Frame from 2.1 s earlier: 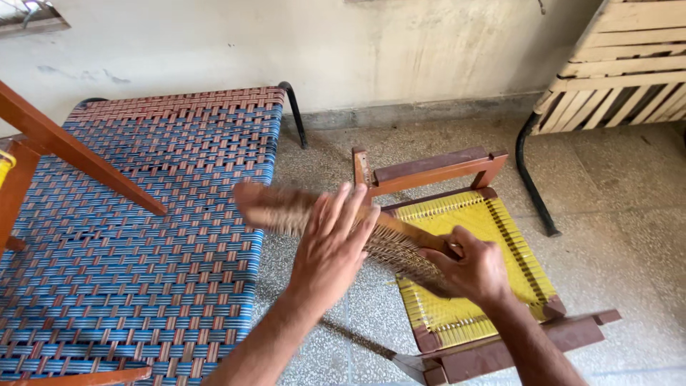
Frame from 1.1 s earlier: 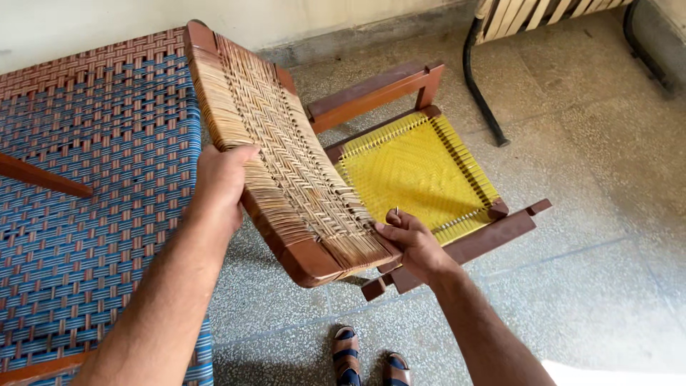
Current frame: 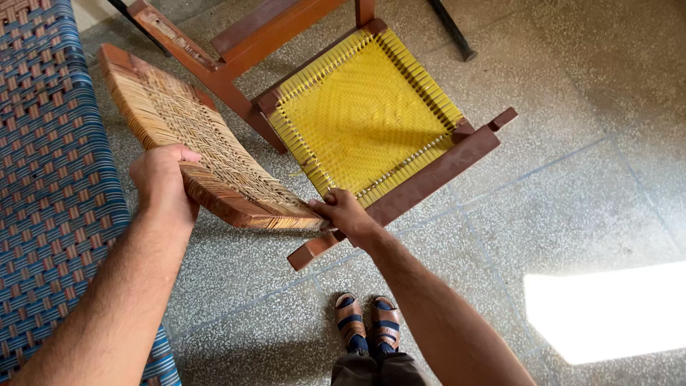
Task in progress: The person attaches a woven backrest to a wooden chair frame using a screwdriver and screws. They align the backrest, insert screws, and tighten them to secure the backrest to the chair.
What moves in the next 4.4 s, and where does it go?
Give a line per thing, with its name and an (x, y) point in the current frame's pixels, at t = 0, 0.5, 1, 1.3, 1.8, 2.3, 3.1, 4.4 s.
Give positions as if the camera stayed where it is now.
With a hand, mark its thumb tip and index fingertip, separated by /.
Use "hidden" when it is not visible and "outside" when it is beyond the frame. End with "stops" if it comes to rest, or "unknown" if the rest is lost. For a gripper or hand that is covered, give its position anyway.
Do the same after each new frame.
tan woven cane backrest: (209, 150) (225, 149) (224, 144) (224, 151) (220, 141) (231, 131) (222, 120) (191, 122)
small metal screw: hidden hidden (353, 211) (349, 217) (342, 229) (334, 244) (331, 234) (334, 235)
left hand: (190, 153)/(184, 139) (219, 161)/(205, 146) (223, 158)/(209, 141) (226, 165)/(208, 151) (228, 163)/(216, 148) (238, 151)/(226, 138) (240, 146)/(226, 130) (226, 147)/(202, 124)
right hand: (311, 204)/(329, 211) (335, 236)/(344, 222) (336, 227)/(344, 215) (336, 229)/(344, 214) (359, 227)/(347, 233) (335, 254)/(340, 252) (331, 239)/(331, 233) (333, 242)/(336, 235)

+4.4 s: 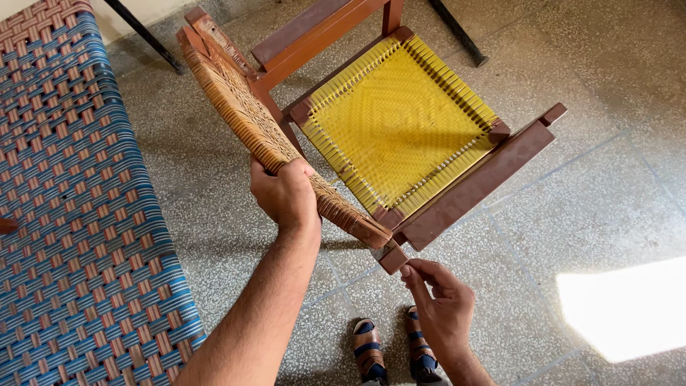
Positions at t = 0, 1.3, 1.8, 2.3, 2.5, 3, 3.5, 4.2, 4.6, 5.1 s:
tan woven cane backrest: (268, 142) (271, 140) (276, 132) (296, 132) (296, 135) (296, 136) (301, 135) (294, 135) stops
small metal screw: (406, 264) (402, 259) (399, 252) (394, 250) (393, 249) (391, 244) (392, 242) stops
left hand: (305, 169)/(276, 142) (314, 172)/(276, 146) (330, 180)/(273, 145) (331, 169)/(282, 131) (330, 167)/(284, 128) (328, 161)/(276, 125) (330, 155)/(279, 117) (328, 152)/(275, 111) (329, 150)/(272, 111) (327, 154)/(269, 116)
right hand: (407, 272)/(408, 263) (402, 265)/(404, 259) (406, 252)/(396, 253) (393, 258)/(398, 250) (398, 245)/(385, 257) (393, 248)/(388, 255) (396, 241)/(383, 256) (387, 244)/(382, 253) (396, 239)/(401, 240) (391, 243)/(396, 239)

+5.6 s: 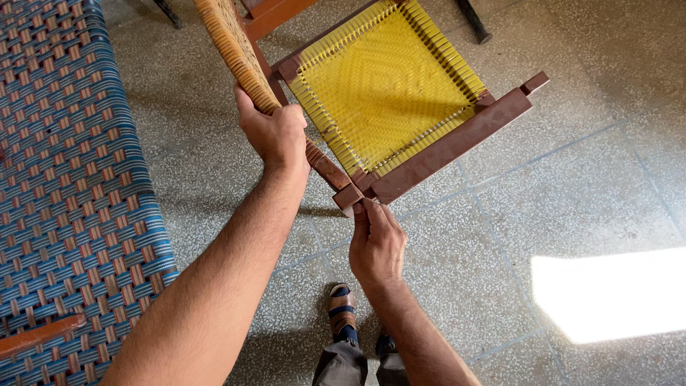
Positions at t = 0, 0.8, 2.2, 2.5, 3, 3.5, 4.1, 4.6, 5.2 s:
tan woven cane backrest: (263, 94) (266, 91) (265, 106) (271, 110) (254, 92) (288, 133) stops
left hand: (296, 117)/(240, 74) (298, 116)/(244, 81) (294, 122)/(258, 102) (298, 129)/(262, 108) (282, 106)/(256, 101) (242, 219)/(234, 207) outside outside outside
right hand: (357, 204)/(358, 205) (350, 213)/(351, 215) (363, 212)/(372, 200) (351, 214)/(365, 194) (383, 209)/(379, 181) (332, 245)/(329, 225) outside outside outside

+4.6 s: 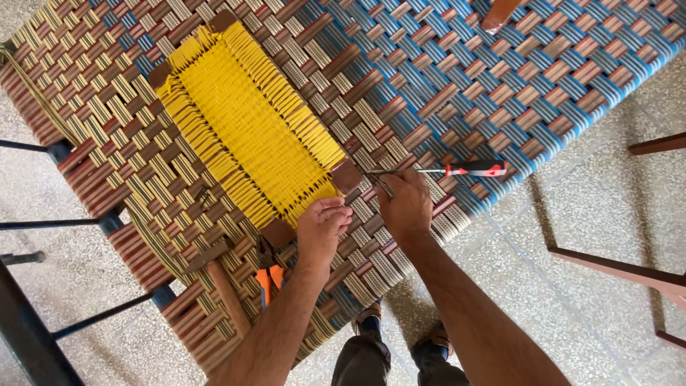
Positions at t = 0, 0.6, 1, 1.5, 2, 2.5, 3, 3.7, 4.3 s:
small metal screw: (381, 182) (428, 197) outside hidden hidden hidden hidden hidden hidden
left hand: (343, 212)/(343, 202) (365, 219)/(366, 204) (588, 206)/(589, 181) unknown
right hand: (379, 188)/(384, 178) (438, 203)/(433, 194) outside unknown

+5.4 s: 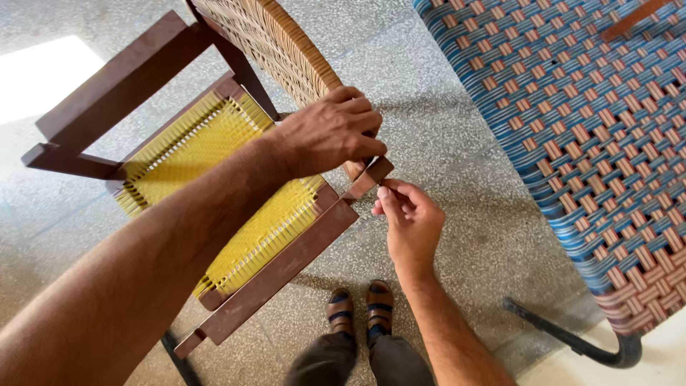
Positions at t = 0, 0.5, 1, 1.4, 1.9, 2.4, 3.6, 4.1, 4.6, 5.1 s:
tan woven cane backrest: (287, 66) (295, 61) (293, 49) (289, 50) (296, 53) (297, 54) (276, 41) (271, 35) (276, 42) (271, 47)
small metal screw: (381, 186) (394, 194) (396, 193) (390, 206) (395, 202) (395, 201) (393, 192) (396, 194) (399, 196) (391, 189)
left hand: (366, 147)/(366, 146) (369, 164)/(370, 160) (366, 178)/(379, 167) (368, 186)/(385, 176) (370, 186)/(388, 174) (371, 187)/(387, 174) (365, 168)/(395, 169) (372, 168)/(398, 168) (368, 166)/(399, 168) (374, 186)/(382, 173)
right hand: (384, 190)/(382, 183) (399, 199)/(399, 191) (398, 200)/(394, 196) (394, 214)/(396, 203) (393, 208)/(397, 201) (395, 208)/(396, 201) (397, 193)/(385, 205) (391, 202)/(395, 201) (398, 203)/(404, 199) (393, 194)/(386, 202)

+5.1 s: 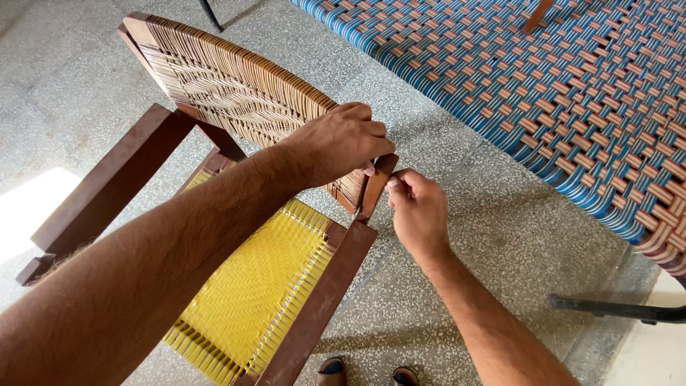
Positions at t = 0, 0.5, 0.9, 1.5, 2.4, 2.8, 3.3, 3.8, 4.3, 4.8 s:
tan woven cane backrest: (247, 96) (249, 98) (250, 101) (251, 101) (248, 130) (248, 130) (248, 130) (248, 130) (248, 130) hidden
left hand: (373, 173)/(377, 159) (374, 173)/(380, 159) (375, 168)/(381, 158) (365, 162)/(382, 153) (349, 135)/outside outside outside outside outside outside
right hand: (393, 182)/(389, 193) (390, 181)/(396, 180) (392, 184)/(390, 193) (389, 181)/(386, 189) (508, 100)/(526, 47) outside outside outside outside outside

